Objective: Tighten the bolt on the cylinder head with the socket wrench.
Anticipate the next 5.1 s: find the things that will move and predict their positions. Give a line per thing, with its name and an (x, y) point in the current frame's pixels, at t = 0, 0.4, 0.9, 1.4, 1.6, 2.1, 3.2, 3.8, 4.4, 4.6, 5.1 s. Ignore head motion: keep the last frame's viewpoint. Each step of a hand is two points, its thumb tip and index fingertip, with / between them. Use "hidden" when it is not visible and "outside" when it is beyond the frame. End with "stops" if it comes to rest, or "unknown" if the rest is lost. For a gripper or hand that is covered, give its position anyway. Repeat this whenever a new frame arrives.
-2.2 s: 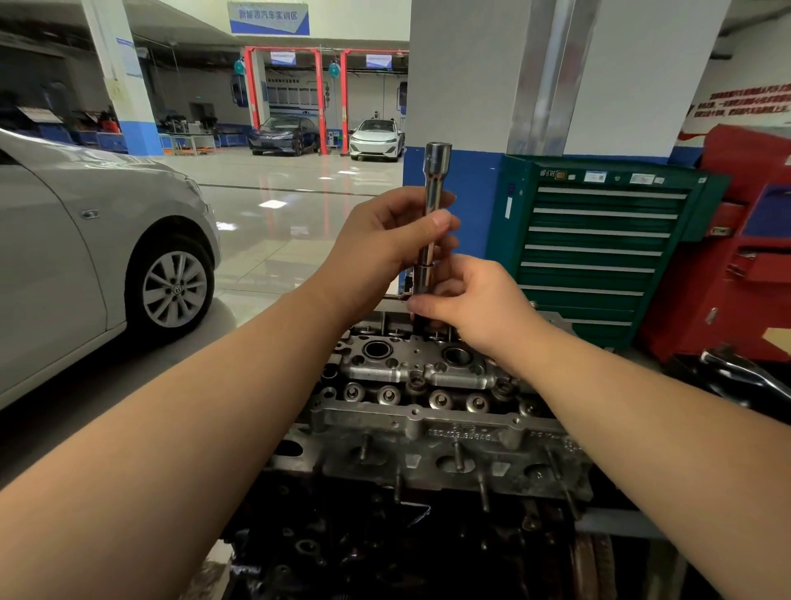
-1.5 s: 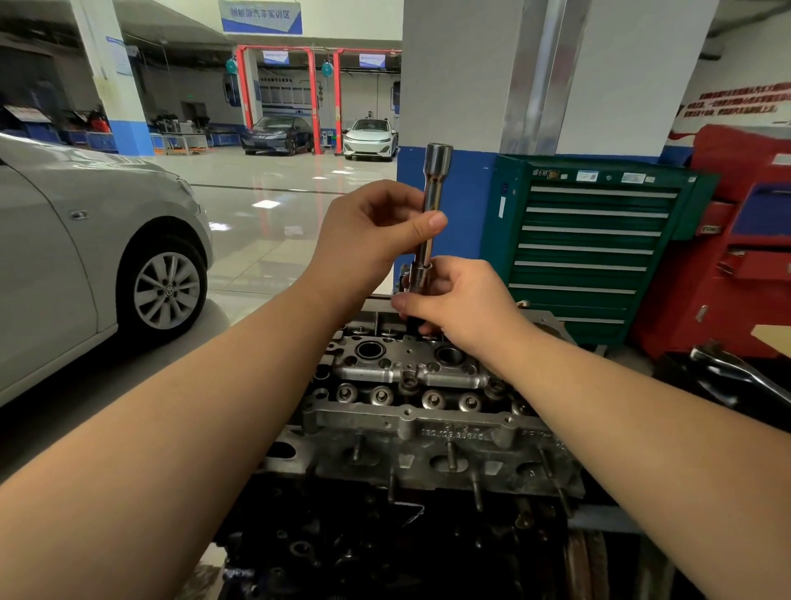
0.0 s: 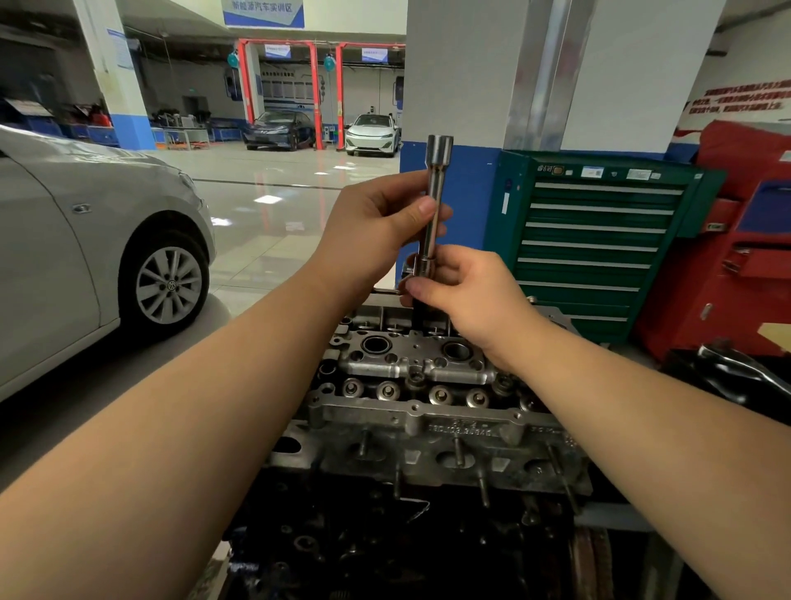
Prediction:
left hand: (422, 209)/(425, 184) (432, 209)/(428, 190) (432, 212)/(426, 190) (439, 210)/(423, 190) (424, 204)/(422, 194) (432, 210)/(423, 193) (431, 209)/(429, 188) (426, 198)/(422, 194) (429, 204)/(424, 194) (440, 207)/(435, 180) (449, 216)/(438, 189)

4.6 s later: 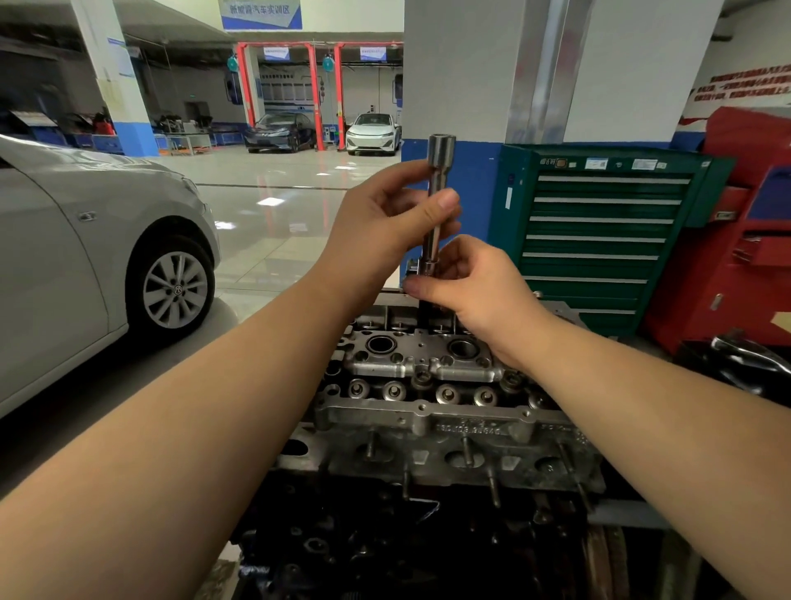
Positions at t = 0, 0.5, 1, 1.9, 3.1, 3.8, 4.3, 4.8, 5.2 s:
left hand: (442, 204)/(436, 177) (451, 212)/(439, 186) (441, 212)/(439, 182) (430, 204)/(435, 182) (451, 214)/(440, 195) (438, 205)/(437, 186) (443, 213)/(435, 192) (441, 207)/(423, 187) (455, 216)/(437, 186)
right hand: (399, 283)/(425, 270) (402, 283)/(425, 269) (400, 284)/(423, 268) (408, 287)/(419, 271) (398, 284)/(425, 270) (412, 279)/(407, 268) (401, 276)/(406, 273) (401, 277)/(412, 268) (401, 286)/(410, 264)

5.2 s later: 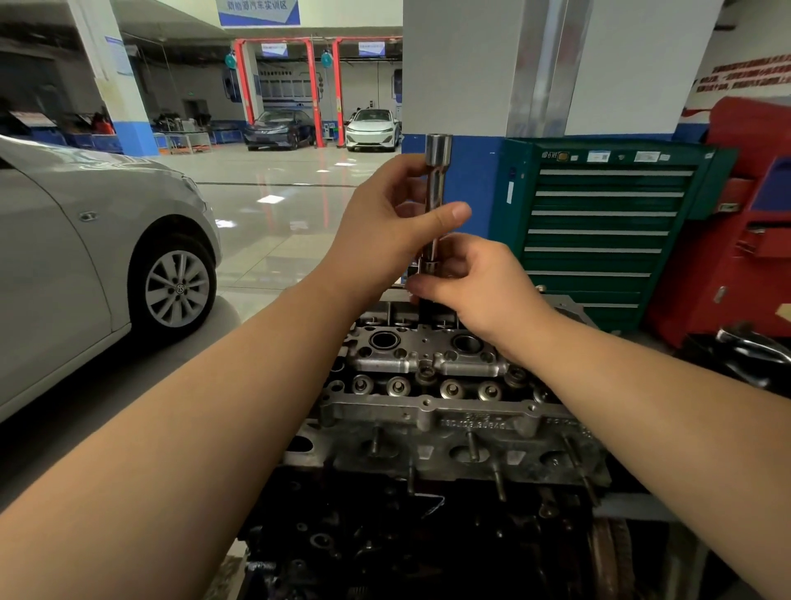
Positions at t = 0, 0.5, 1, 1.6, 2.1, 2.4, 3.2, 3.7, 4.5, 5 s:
chrome ratchet wrench with dark grip: (769, 354) (769, 354) outside outside (773, 132) (676, 31) outside (585, 8) (551, 2) outside
left hand: (458, 210)/(440, 179) (440, 206)/(439, 169) (447, 197)/(454, 202) (454, 202)/(439, 237) (451, 203)/(437, 240) (451, 205)/(449, 185) (447, 204)/(452, 183) (448, 203)/(452, 176) (452, 202)/(457, 171) (450, 212)/(463, 180)
right hand: (404, 281)/(413, 259) (407, 280)/(425, 266) (571, 236)/(573, 229) (720, 343)/(735, 319) (586, 93)/(559, 122) (477, 61)/(458, 103) (443, 93)/(409, 120) (447, 95)/(418, 119) (451, 92)/(417, 121) (449, 105)/(418, 143)

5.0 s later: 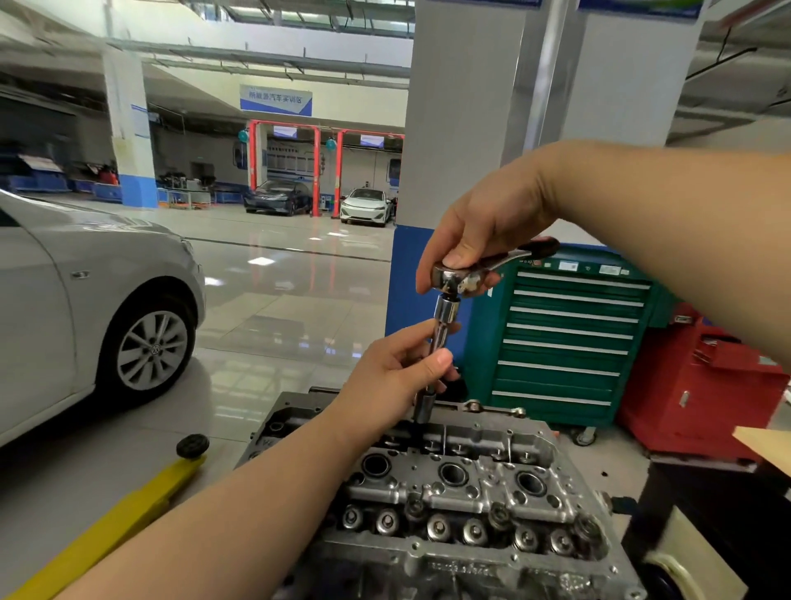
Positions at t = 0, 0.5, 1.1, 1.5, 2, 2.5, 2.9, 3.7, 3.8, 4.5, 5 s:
chrome ratchet wrench with dark grip: (501, 261) (526, 288) (527, 287) (490, 298) (508, 297) (524, 292) (559, 296) (559, 304) (530, 297) (529, 290) (526, 292)
left hand: (443, 352)/(456, 325) (434, 340)/(453, 344) (434, 334)/(443, 367) (421, 321)/(437, 374) (420, 309)/(446, 367) (466, 336)/(433, 343) (438, 334)/(441, 342) (424, 342)/(437, 348) (446, 336)/(447, 349) (453, 339)/(438, 347) (470, 331)/(434, 346)
right hand: (448, 271)/(421, 296) (433, 262)/(427, 289) (450, 307)/(411, 286) (409, 292)/(425, 279) (414, 284)/(456, 296) (436, 294)/(410, 287) (412, 280)/(424, 278) (405, 272)/(448, 282) (412, 273)/(440, 293) (409, 265)/(454, 289) (414, 256)/(449, 296)

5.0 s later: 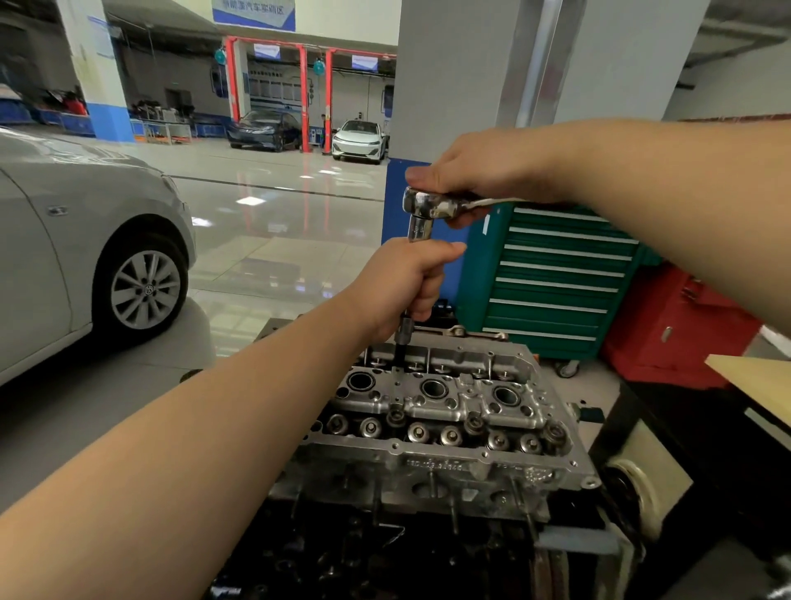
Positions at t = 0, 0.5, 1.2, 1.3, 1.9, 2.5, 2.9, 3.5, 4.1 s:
steel socket extension bar with black bit: (409, 293) (406, 293) (406, 287) (405, 287) (409, 289) (392, 210) (326, 248) (335, 263) (330, 264)
chrome ratchet wrench with dark grip: (507, 199) (585, 211) (719, 390) (708, 395) (710, 423) (696, 417) stops
left hand: (454, 253)/(417, 266) (448, 251)/(422, 272) (440, 288)/(421, 317) (439, 288)/(422, 319) (444, 291)/(421, 319) (430, 173)/(402, 219) (365, 212)/(327, 254) (371, 243)/(340, 276) (338, 256)/(342, 238)
right hand: (395, 170)/(434, 216) (483, 141)/(492, 201) (645, 368)/(634, 348) (632, 375)/(622, 345) (648, 380)/(633, 357) (462, 341)/(447, 333) (376, 330)/(364, 323) (331, 344)/(339, 358) (319, 343)/(342, 364)

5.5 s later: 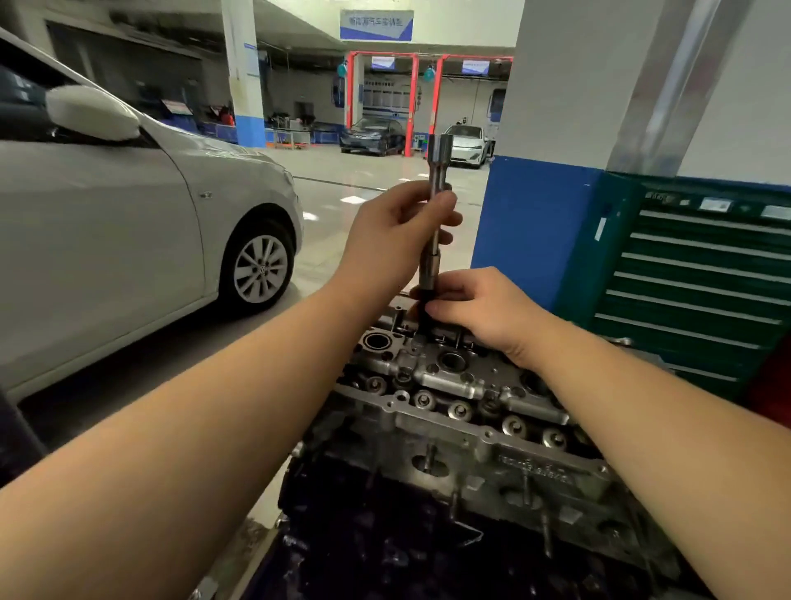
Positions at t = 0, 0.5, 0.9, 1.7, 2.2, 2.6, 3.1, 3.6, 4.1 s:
left hand: (442, 199)/(445, 200) (433, 257)/(427, 246) (443, 269)/(435, 257) (462, 192)/(462, 210) (463, 227)/(441, 244) (446, 221)/(451, 230) (457, 150)/(460, 156) (477, 163)/(478, 154) (465, 150)/(470, 170)
right hand: (423, 307)/(409, 295) (418, 307)/(415, 292) (408, 310)/(413, 292) (420, 305)/(424, 289) (420, 303)/(426, 292) (423, 283)/(424, 275) (421, 278)/(416, 254) (426, 275)/(423, 253) (409, 273)/(418, 263)

